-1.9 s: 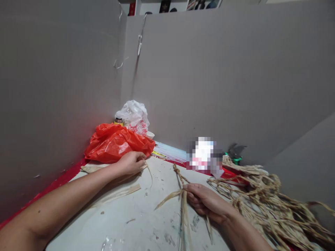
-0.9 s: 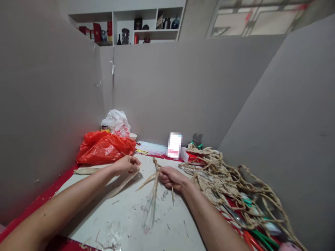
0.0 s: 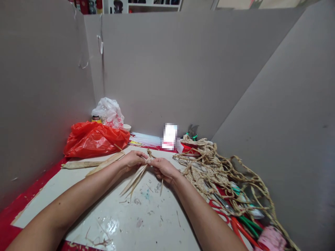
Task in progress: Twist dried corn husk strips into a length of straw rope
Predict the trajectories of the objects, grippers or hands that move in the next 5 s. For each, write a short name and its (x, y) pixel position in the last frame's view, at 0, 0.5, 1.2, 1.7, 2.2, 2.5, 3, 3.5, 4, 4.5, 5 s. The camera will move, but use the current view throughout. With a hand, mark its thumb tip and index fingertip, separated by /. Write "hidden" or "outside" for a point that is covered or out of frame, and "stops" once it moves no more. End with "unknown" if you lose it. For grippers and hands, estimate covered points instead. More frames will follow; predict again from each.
narrow corn husk strip: (136, 179) (139, 184) (140, 187) (139, 186) (140, 182) (141, 185) (141, 184) (141, 183) (141, 183) (141, 184) hidden
left hand: (148, 163)/(148, 159) (148, 166)/(146, 157) (107, 115)/(109, 110) (150, 171)/(147, 170) (147, 164)/(146, 166) (146, 162)/(145, 164) (152, 164)/(148, 163) (151, 166)/(152, 168) (149, 162)/(144, 166) (149, 163)/(152, 165) (148, 164)/(151, 162)
right hand: (147, 161)/(153, 166) (148, 164)/(154, 166) (149, 169)/(152, 170) (149, 165)/(155, 168) (151, 162)/(153, 169) (152, 163)/(154, 169) (152, 162)/(154, 168) (153, 163)/(152, 169) (151, 163)/(154, 171) (149, 166)/(155, 172) (148, 163)/(153, 166)

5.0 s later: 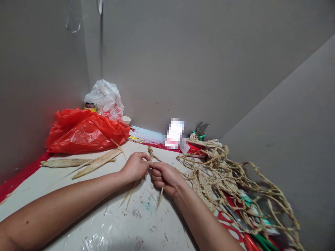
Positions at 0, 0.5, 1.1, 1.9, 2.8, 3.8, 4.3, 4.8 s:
left hand: (149, 165)/(152, 163) (152, 172)/(155, 167) (153, 167)/(152, 171) (152, 168)/(149, 172) (150, 168)/(145, 170) (150, 169)/(146, 173) (148, 173)/(151, 171) (154, 154)/(158, 150)
right hand: (149, 164)/(155, 169) (150, 162)/(157, 168) (152, 167)/(154, 172) (153, 171)/(157, 177) unknown

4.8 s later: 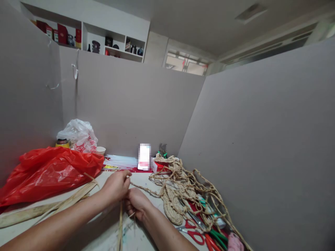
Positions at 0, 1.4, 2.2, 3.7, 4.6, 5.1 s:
braided corn husk rope: (129, 183) (125, 187) (124, 186) (126, 188) stops
wide pale corn husk: (71, 200) (71, 200) (71, 200) (71, 200) (58, 213) (62, 203)
left hand: (128, 180)/(132, 176) (124, 198)/(122, 201) (127, 194)/(121, 200) (94, 175)/(91, 179) (65, 203)/(67, 203) (72, 197)/(70, 195)

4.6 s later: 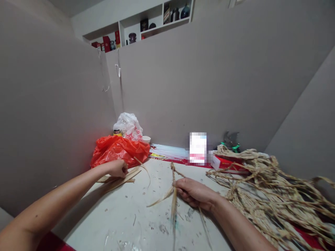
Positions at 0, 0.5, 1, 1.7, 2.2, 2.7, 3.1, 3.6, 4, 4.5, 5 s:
braided corn husk rope: (174, 178) (173, 177) (174, 177) (173, 177) (174, 176) (174, 174) (173, 172) stops
wide pale corn husk: (119, 181) (120, 175) (122, 183) (124, 183) (152, 197) (156, 201) (169, 211) (173, 213) stops
left hand: (123, 176)/(124, 176) (126, 172)/(125, 171) (124, 180)/(123, 178) (133, 178)/(132, 176) (161, 181)/(156, 177) (170, 186)/(163, 185) (171, 187)/(168, 189) (171, 185)/(166, 186) (169, 184)/(165, 184) stops
right hand: (173, 184)/(181, 191) (173, 185)/(181, 191) (173, 185)/(182, 192) (174, 185)/(182, 192) (173, 183)/(177, 192) (172, 179)/(185, 190) (168, 180)/(179, 189) (168, 182)/(175, 188) stops

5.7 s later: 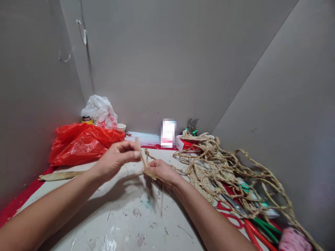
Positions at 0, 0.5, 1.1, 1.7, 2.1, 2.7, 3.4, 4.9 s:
wide pale corn husk: (149, 178) (148, 199) (113, 186) (87, 175) stops
thin corn husk sliver: (141, 156) (109, 180) hidden hidden hidden hidden hidden hidden
left hand: (139, 155)/(135, 155) (129, 152)/(120, 156) (124, 154)/(118, 157) (137, 167)/(136, 174) (136, 170)/(138, 175) (139, 169)/(138, 157) (143, 169)/(142, 173) (141, 169)/(141, 171)
right hand: (144, 171)/(149, 174) (141, 171)/(148, 174) (142, 164)/(140, 172) (144, 164)/(141, 171) (143, 164)/(141, 170) (143, 166)/(145, 171) (143, 163)/(145, 173) (141, 168)/(147, 175)

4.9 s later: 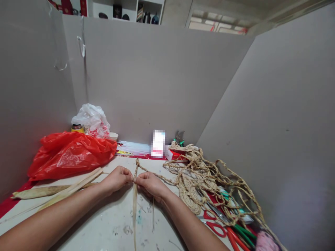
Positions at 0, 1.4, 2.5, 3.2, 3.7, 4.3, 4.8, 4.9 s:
left hand: (134, 181)/(133, 183) (136, 184)/(139, 181) (140, 181)/(134, 183) (139, 179)/(136, 183) (141, 182)/(134, 187) (139, 182)/(133, 186) stops
right hand: (133, 180)/(140, 187) (135, 176)/(142, 181) (138, 181)/(140, 186) (137, 181)/(140, 185) (138, 185)/(140, 190) (138, 186)/(140, 192) unknown

